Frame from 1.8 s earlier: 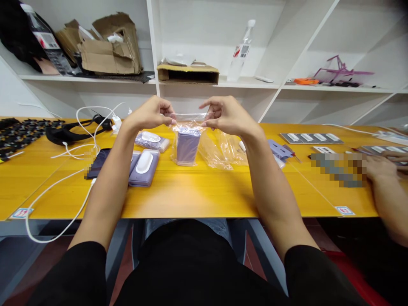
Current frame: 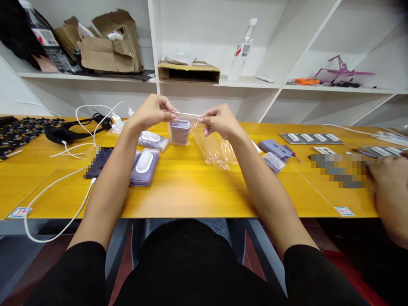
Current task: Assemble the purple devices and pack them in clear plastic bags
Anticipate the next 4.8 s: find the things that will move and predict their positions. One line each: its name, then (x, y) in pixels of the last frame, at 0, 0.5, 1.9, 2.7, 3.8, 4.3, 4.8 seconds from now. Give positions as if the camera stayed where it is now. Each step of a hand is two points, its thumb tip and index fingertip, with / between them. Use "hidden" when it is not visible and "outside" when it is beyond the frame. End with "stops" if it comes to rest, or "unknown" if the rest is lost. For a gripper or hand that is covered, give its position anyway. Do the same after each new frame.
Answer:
purple device in a clear plastic bag: (181, 131) (182, 130) (181, 146) stops
purple device with white brush: (145, 166) (145, 166) (145, 166) (146, 166) (154, 148) stops
clear plastic bag: (212, 148) (212, 148) (212, 148) (212, 142) (206, 105) (209, 72) (194, 91)
left hand: (180, 119)/(173, 114) (179, 121)/(171, 116) (157, 152)/(153, 147) (163, 162)/(155, 153) (163, 138)/(153, 131) (183, 106)/(184, 88) (189, 96)/(179, 101)
right hand: (193, 121)/(201, 121) (192, 119)/(198, 119) (199, 147)/(203, 150) (214, 146)/(212, 144) (214, 120)/(223, 123) (217, 113)/(220, 118) (230, 95)/(219, 79)

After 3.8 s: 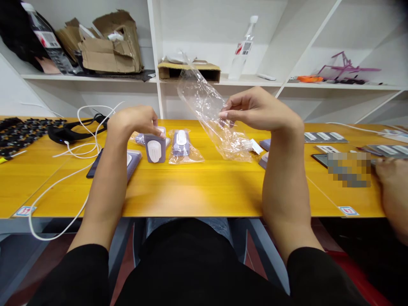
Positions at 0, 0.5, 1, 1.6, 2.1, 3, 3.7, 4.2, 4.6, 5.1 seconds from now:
clear plastic bag: (204, 104) (205, 71) (192, 90) (194, 114) (188, 127) (183, 122) hidden hidden hidden (155, 71)
left hand: (163, 138)/(154, 130) (182, 105)/(183, 88) (189, 95)/(178, 101) (200, 124)/(180, 118) (202, 124)/(185, 121) (203, 110)/(190, 117) (203, 131)/(208, 117) (191, 153)/(211, 102) (196, 142)/(217, 97) (154, 89)/(173, 44)
right hand: (214, 119)/(223, 122) (217, 112)/(220, 117) (230, 93)/(219, 77) (220, 98)/(224, 91) (204, 149)/(195, 113) unknown

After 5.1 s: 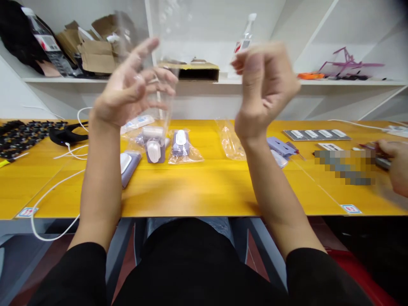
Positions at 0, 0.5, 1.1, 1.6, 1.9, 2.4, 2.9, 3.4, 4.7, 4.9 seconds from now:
purple device with white brush: (154, 145) (154, 145) (158, 152) (162, 149) (204, 96) (266, 29) (232, 55) (219, 75) (210, 84) (208, 83)
clear plastic bag: (148, 72) (118, 70) (115, 52) (126, 61) (164, 60) (180, 101) (172, 117) (164, 127) stops
left hand: (149, 90)/(169, 44) (130, 62)/(120, 12) (136, 71)/(114, 7) (146, 80)/(136, 18) (158, 103)/(161, 53) (176, 123)/(191, 89) (175, 118)/(190, 97) (178, 82)/(185, 108) (190, 86)/(186, 92) (189, 79)/(186, 88)
right hand: (250, 61)/(228, 68) (156, 160)/(145, 130) (158, 147)/(150, 135) (163, 143)/(154, 123) (226, 89)/(216, 65) (303, 37)/(303, 22) (265, 53)/(263, 33) (241, 69)/(240, 45) (226, 82)/(227, 51) (224, 86)/(226, 51)

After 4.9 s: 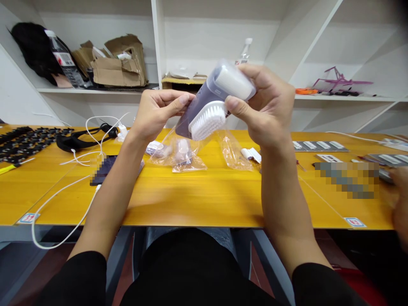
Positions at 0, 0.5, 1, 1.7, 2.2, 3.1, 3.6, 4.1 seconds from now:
purple device with white brush: (212, 102) (206, 108) (201, 111) (198, 112) (210, 98) (205, 102) (201, 112) (193, 125)
clear plastic bag: (171, 140) (172, 137) (176, 136) (182, 136) (188, 126) (193, 127) (195, 126) (193, 129)
left hand: (195, 97)/(191, 103) (196, 99)/(195, 99) (196, 88)/(193, 94) (189, 83)/(194, 94) (213, 149)/(207, 89) (208, 128)/(203, 111) (209, 127)/(205, 110) (209, 121)/(202, 104)
right hand: (226, 105)/(228, 74) (215, 111)/(216, 80) (208, 112)/(209, 85) (202, 107)/(204, 80) (216, 96)/(228, 68) (207, 101)/(213, 78) (201, 111)/(201, 96) (201, 108)/(201, 103)

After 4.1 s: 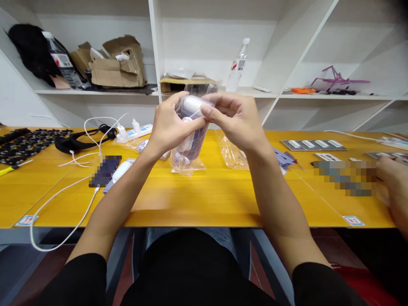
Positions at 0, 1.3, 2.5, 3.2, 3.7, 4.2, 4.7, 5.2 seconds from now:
purple device with white brush: (191, 126) (196, 160) (187, 164) stops
clear plastic bag: (191, 129) (199, 135) (190, 149) stops
left hand: (207, 121)/(200, 104) (200, 114)/(185, 120) (182, 131)/(178, 119) (180, 128)/(176, 121) (178, 125)/(177, 121) (171, 125)/(173, 125) (173, 126)/(173, 124) (185, 128)/(175, 122)
right hand: (199, 108)/(198, 104) (216, 89)/(208, 102) (192, 125)/(201, 127) (203, 127)/(210, 122) (199, 127)/(207, 126) (204, 123)/(205, 120) (206, 128)/(210, 128) (199, 131)/(204, 126)

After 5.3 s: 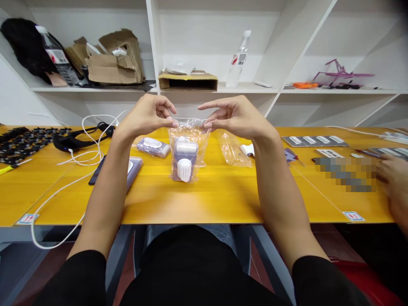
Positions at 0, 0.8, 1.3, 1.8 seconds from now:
left hand: (182, 127)/(176, 118) (186, 129)/(182, 127) (175, 131)/(174, 129) (185, 124)/(176, 123)
right hand: (198, 130)/(198, 114) (192, 135)/(201, 131) (194, 134)/(203, 132) (199, 123)/(207, 126)

